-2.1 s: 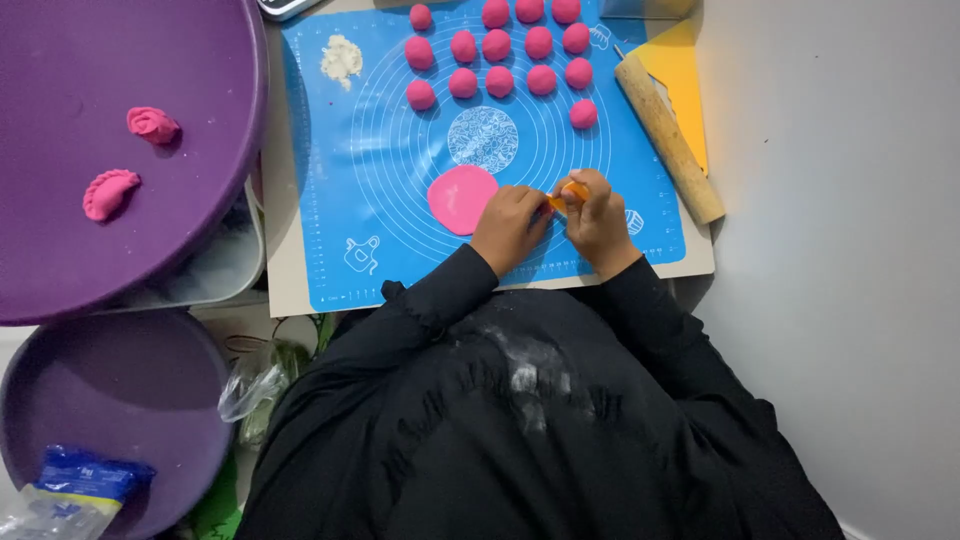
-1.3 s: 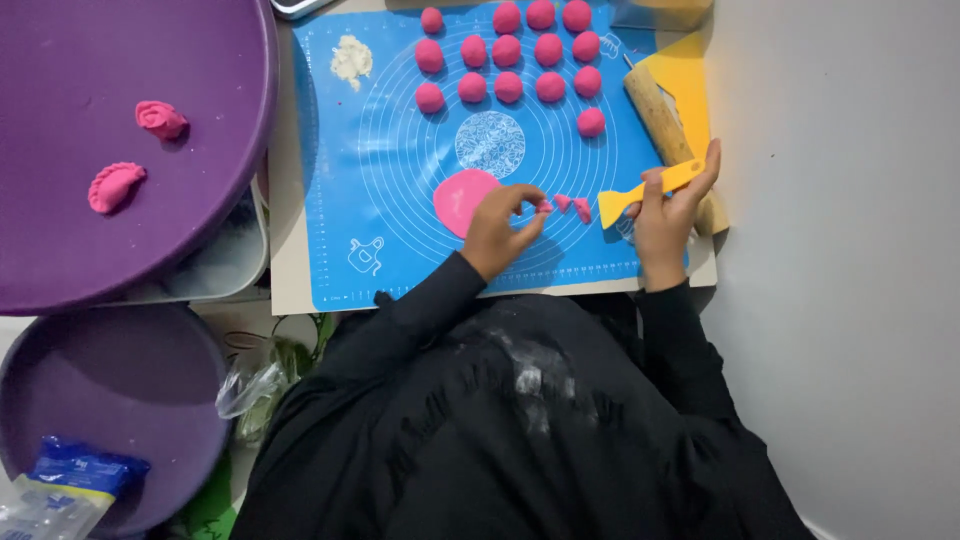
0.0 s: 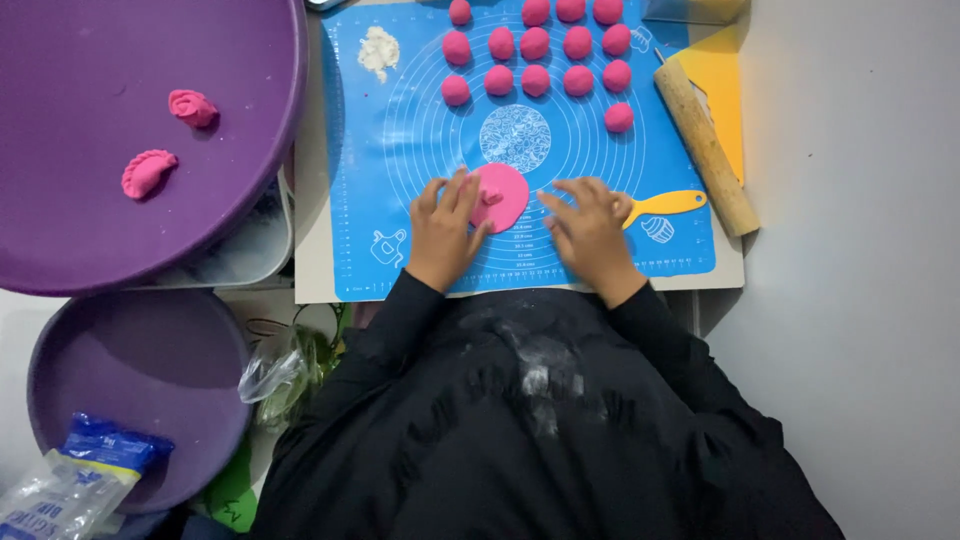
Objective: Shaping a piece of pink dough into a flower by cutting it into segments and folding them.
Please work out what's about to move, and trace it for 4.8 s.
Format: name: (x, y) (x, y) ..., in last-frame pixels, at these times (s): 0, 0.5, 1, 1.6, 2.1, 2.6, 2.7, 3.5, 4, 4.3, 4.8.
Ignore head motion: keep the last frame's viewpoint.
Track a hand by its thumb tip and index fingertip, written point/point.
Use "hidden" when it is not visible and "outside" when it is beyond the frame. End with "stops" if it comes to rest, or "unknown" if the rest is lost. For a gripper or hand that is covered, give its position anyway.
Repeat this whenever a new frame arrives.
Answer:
yellow plastic dough scraper with handle: (662, 204) (662, 204) (662, 204) (655, 206) (637, 180) (556, 201) (560, 200) (558, 197) (541, 207) (528, 203) (527, 196)
left hand: (489, 220)/(477, 176) (496, 236)/(484, 193) (508, 260)/(494, 206) (517, 267)/(494, 218) (508, 258)/(495, 220) (522, 255)/(508, 223) (524, 258)/(508, 223) (533, 258)/(528, 220) (508, 268)/(499, 221) stops
right hand: (548, 216)/(538, 196) (714, 104)/(707, 106) (679, 143)/(684, 146) (661, 218)/(673, 206) (636, 191)/(645, 179) (553, 203)/(572, 194) (554, 194)/(564, 186) (564, 185)/(566, 160) (540, 199)/(543, 179) (523, 200)/(525, 181) (516, 195)/(519, 184)

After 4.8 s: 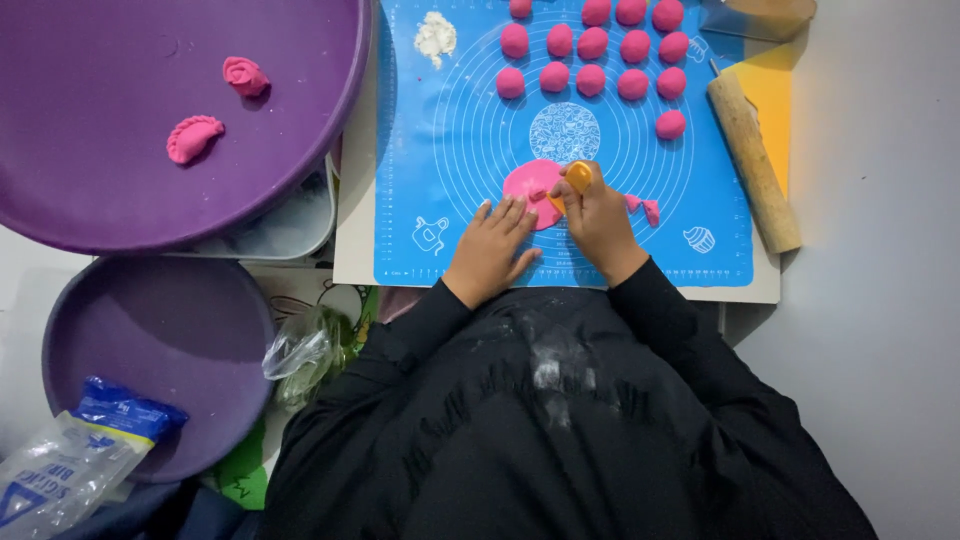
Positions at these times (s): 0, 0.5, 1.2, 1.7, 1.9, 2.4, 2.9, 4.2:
yellow plastic dough scraper with handle: (571, 185) (582, 196) (591, 159) (575, 161) (574, 161) (579, 160) (597, 146) (606, 134)
left hand: (540, 252)/(537, 212) (543, 210)/(541, 187) (537, 206)/(542, 193) (538, 207)/(543, 193) (539, 207)/(543, 192) (538, 208)/(544, 192) (536, 211)/(544, 188) (542, 213)/(530, 176)
right hand: (561, 183)/(564, 173) (571, 197)/(574, 189) (568, 166)/(586, 154) (553, 171)/(567, 152) (550, 169)/(565, 161) (557, 166)/(575, 155) (574, 149)/(595, 142) (577, 137)/(589, 126)

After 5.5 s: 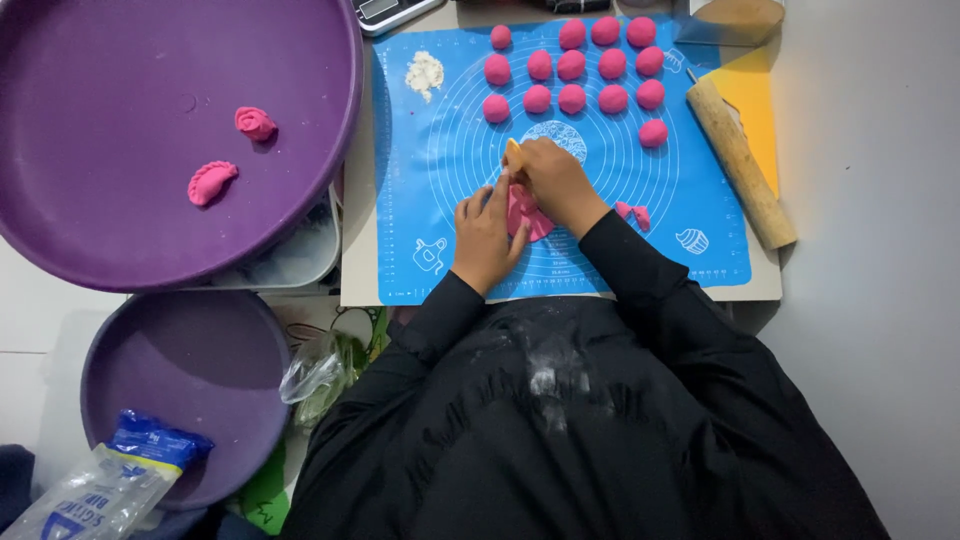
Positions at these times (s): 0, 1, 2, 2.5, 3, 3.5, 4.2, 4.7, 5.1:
yellow plastic dough scraper with handle: (514, 156) (598, 173) (588, 174) (511, 198) (508, 203) (517, 210) (505, 233) (482, 201) (497, 188)
left hand: (527, 222)/(505, 171) (531, 240)/(496, 173) (512, 214)/(500, 184) (513, 218)/(512, 212) (515, 222)/(512, 223) (513, 224)/(513, 227) (499, 246)/(502, 249) (493, 210)/(493, 206) (498, 199)/(504, 196)
right hand: (503, 176)/(514, 169) (572, 179)/(573, 174) (570, 182)/(578, 189) (588, 198)/(585, 170) (598, 171)/(594, 159) (585, 174)/(578, 169) (582, 178)/(573, 176) (562, 213)/(559, 202) (565, 211)/(559, 200)

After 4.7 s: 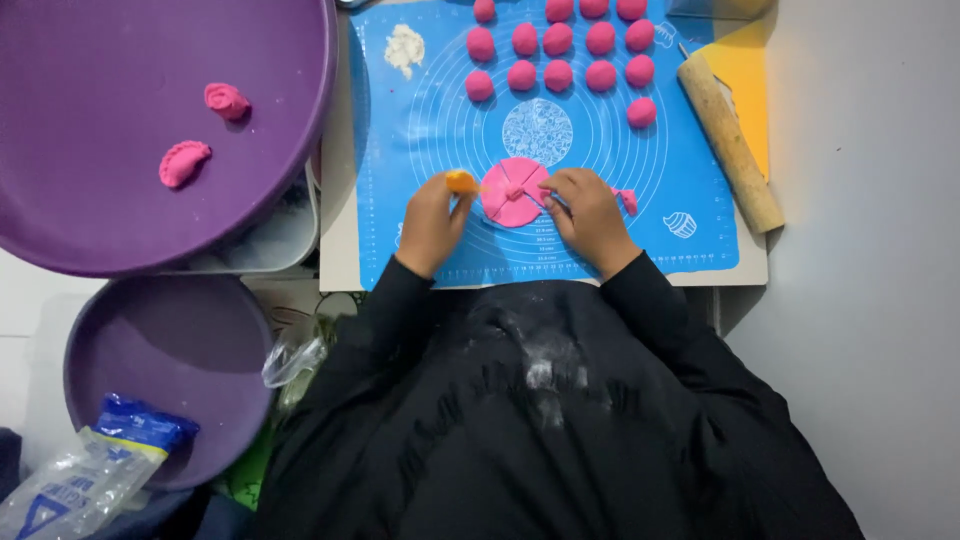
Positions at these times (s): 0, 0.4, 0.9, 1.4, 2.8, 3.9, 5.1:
yellow plastic dough scraper with handle: (462, 183) (479, 169) (491, 175) (493, 174) (397, 148) stops
left hand: (472, 193)/(473, 189) (479, 180)/(484, 178) (481, 185)/(493, 183) (481, 183)/(495, 183) (411, 181)/(371, 138) (500, 181)/(497, 170) (502, 186)/(502, 186)
right hand: (543, 196)/(541, 184) (547, 193)/(541, 182) (546, 196)/(542, 183) (545, 194)/(541, 183) (541, 198)/(542, 182) (544, 198)/(541, 183) (507, 182)/(511, 171)

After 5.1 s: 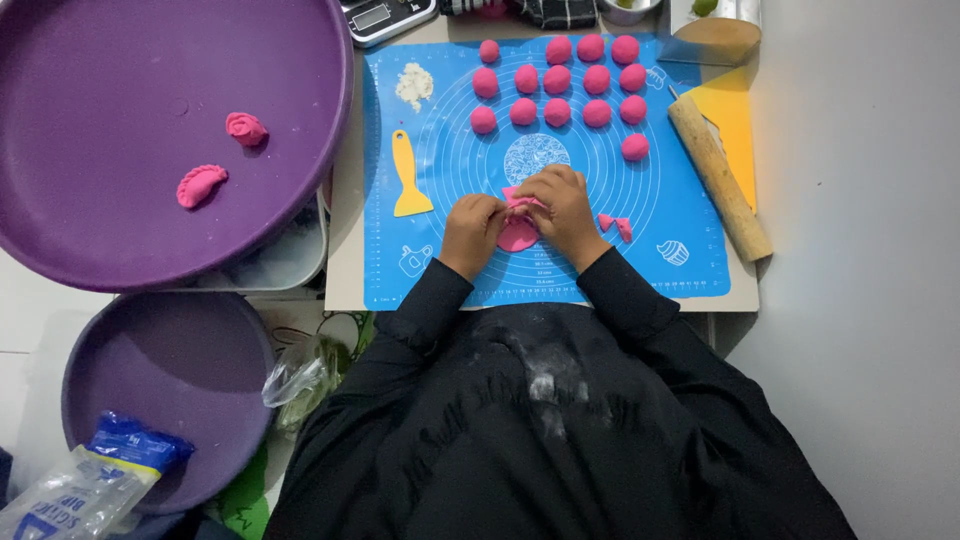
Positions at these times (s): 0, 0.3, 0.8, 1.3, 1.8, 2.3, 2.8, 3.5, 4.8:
left hand: (504, 211)/(505, 211) (517, 217)/(510, 204) (504, 213)/(507, 211) (507, 212)/(510, 209) (505, 214)/(507, 212) (512, 213)/(510, 209) (505, 206)/(504, 207) (502, 214)/(495, 215) (520, 224)/(510, 207)

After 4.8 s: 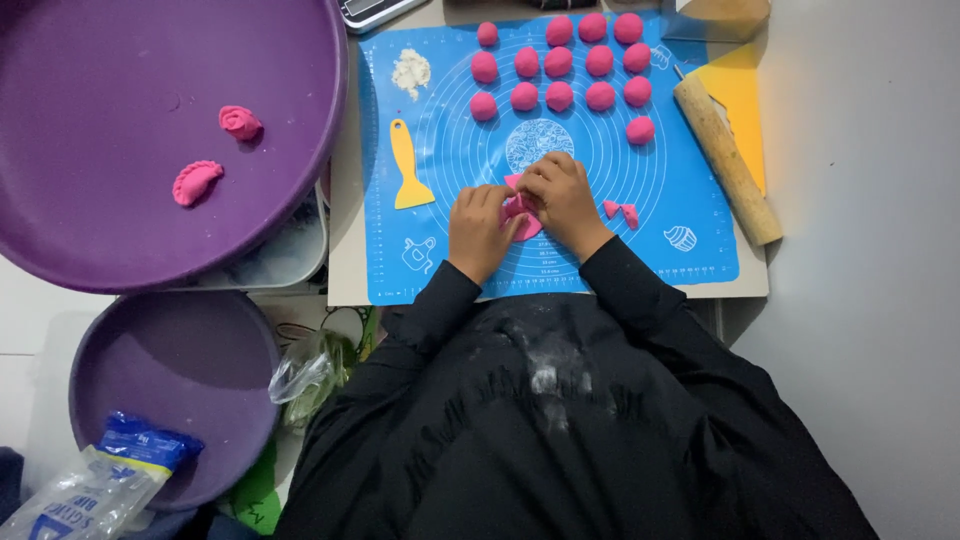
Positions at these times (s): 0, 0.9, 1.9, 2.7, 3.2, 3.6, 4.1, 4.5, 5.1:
left hand: (522, 215)/(512, 197) (524, 216)/(514, 186) (490, 213)/(488, 208) (497, 188)/(500, 182) (507, 180)/(511, 164) (521, 180)/(517, 179) (501, 177)/(505, 167) (522, 231)/(523, 223) (530, 264)/(528, 236)
right hand: (518, 188)/(520, 192) (549, 195)/(532, 197) (556, 199)/(558, 189) (546, 197)/(548, 188) (547, 197)/(554, 186) (546, 199)/(552, 191) (543, 202)/(540, 185) (544, 188)/(532, 180) (579, 212)/(573, 204)

